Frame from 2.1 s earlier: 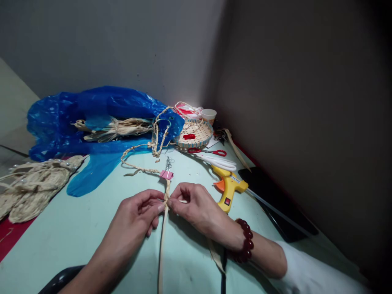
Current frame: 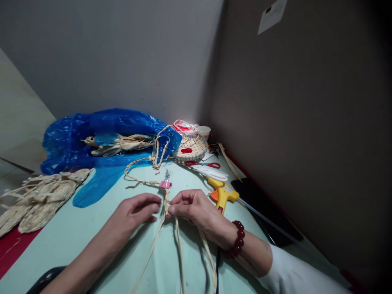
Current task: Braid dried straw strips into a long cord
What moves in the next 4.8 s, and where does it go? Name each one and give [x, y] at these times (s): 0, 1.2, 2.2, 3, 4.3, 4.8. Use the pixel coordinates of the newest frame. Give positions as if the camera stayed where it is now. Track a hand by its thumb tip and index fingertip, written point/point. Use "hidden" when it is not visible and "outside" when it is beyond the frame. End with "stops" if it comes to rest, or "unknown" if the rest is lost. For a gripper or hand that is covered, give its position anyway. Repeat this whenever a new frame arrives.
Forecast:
left hand: [161, 206]/[165, 209] [170, 209]/[164, 224] [167, 216]/[165, 229] [172, 229]/[172, 256] [168, 214]/[165, 221] [165, 204]/[165, 211]
right hand: [167, 210]/[170, 211] [170, 238]/[163, 227] [165, 212]/[163, 219] [159, 216]/[160, 221] [169, 219]/[164, 212] [171, 215]/[166, 206]

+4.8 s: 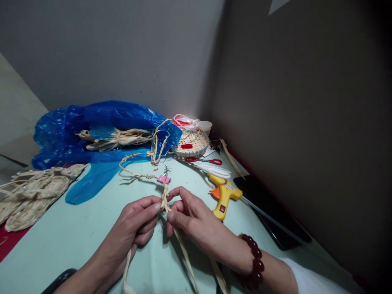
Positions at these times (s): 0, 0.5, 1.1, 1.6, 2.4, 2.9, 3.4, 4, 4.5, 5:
left hand: [163, 202]/[163, 210] [170, 207]/[168, 214] [170, 215]/[164, 220] [167, 213]/[166, 229] unknown
right hand: [169, 214]/[164, 205] [169, 216]/[162, 209] [172, 215]/[178, 228] [161, 251]/[159, 237] [168, 214]/[157, 212] [169, 204]/[168, 209] [162, 212]/[163, 220] [169, 211]/[165, 223] [163, 215]/[163, 219] [169, 211]/[162, 223]

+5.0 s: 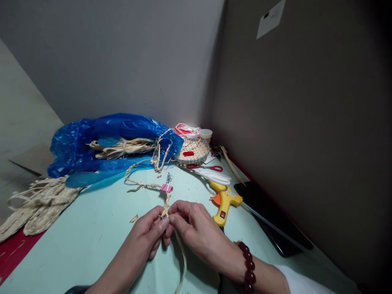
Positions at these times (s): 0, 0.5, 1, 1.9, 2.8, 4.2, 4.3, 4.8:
left hand: [174, 214]/[170, 224] [172, 218]/[162, 233] [171, 218]/[162, 230] [171, 231]/[167, 253] [173, 219]/[167, 238] [171, 222]/[166, 233] [172, 222]/[167, 233] [167, 226]/[163, 244]
right hand: [172, 216]/[166, 228] [180, 227]/[177, 232] [166, 232]/[168, 234] [171, 219]/[166, 231] [171, 224]/[166, 231] [165, 228]/[169, 224] [166, 221]/[168, 219] [171, 223]/[175, 241]

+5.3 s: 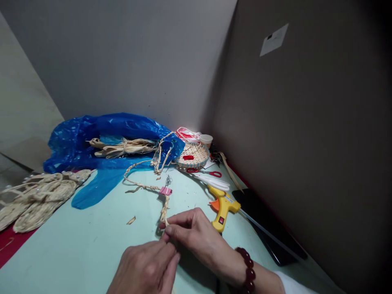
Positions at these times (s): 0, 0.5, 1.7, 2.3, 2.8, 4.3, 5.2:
right hand: [165, 229]/[163, 247] [166, 234]/[157, 241] [167, 231]/[170, 231] [171, 228]/[172, 238] [168, 235]/[167, 240] [168, 229]/[169, 227] [171, 234]/[167, 246]

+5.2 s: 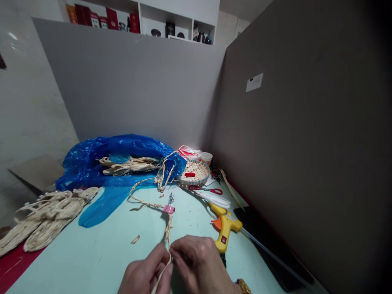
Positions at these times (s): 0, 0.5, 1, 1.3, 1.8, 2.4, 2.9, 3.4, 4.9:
braided straw cord: [168, 229] [169, 227] [169, 231] [169, 231] [169, 228] [168, 228] [160, 219] [156, 212] [183, 174]
pink binder clip: [169, 209] [169, 209] [169, 209] [169, 209] [169, 209] [169, 209] [166, 203] [169, 200] [173, 203]
right hand: [175, 253]/[171, 265] [169, 249]/[167, 262] [176, 257]/[174, 273] [172, 279]/[173, 282] [170, 256]/[172, 261] [173, 202]/[175, 201] [164, 198]/[165, 196] [168, 191]/[166, 191] [187, 179]/[189, 174]

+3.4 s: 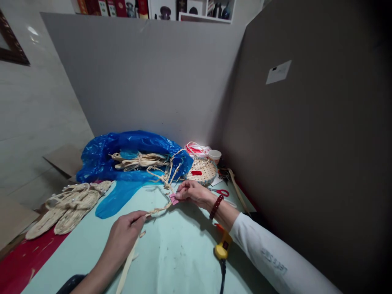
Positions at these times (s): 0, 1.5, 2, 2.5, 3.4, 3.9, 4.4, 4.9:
braided straw cord: [160, 212] [184, 184] [188, 183] [187, 172] [183, 172] [175, 170] [169, 167] [161, 164]
left hand: [149, 214]/[152, 216] [171, 184]/[175, 185] [188, 184]/[183, 180] [193, 184]/[191, 188] [196, 179]/[187, 185] unknown
right hand: [172, 191]/[172, 190] [188, 192]/[190, 187] [193, 182]/[191, 181] [199, 178]/[198, 178] [195, 182]/[195, 182] [201, 184]/[201, 166] [229, 197]/[227, 197] [220, 201]/[215, 200]

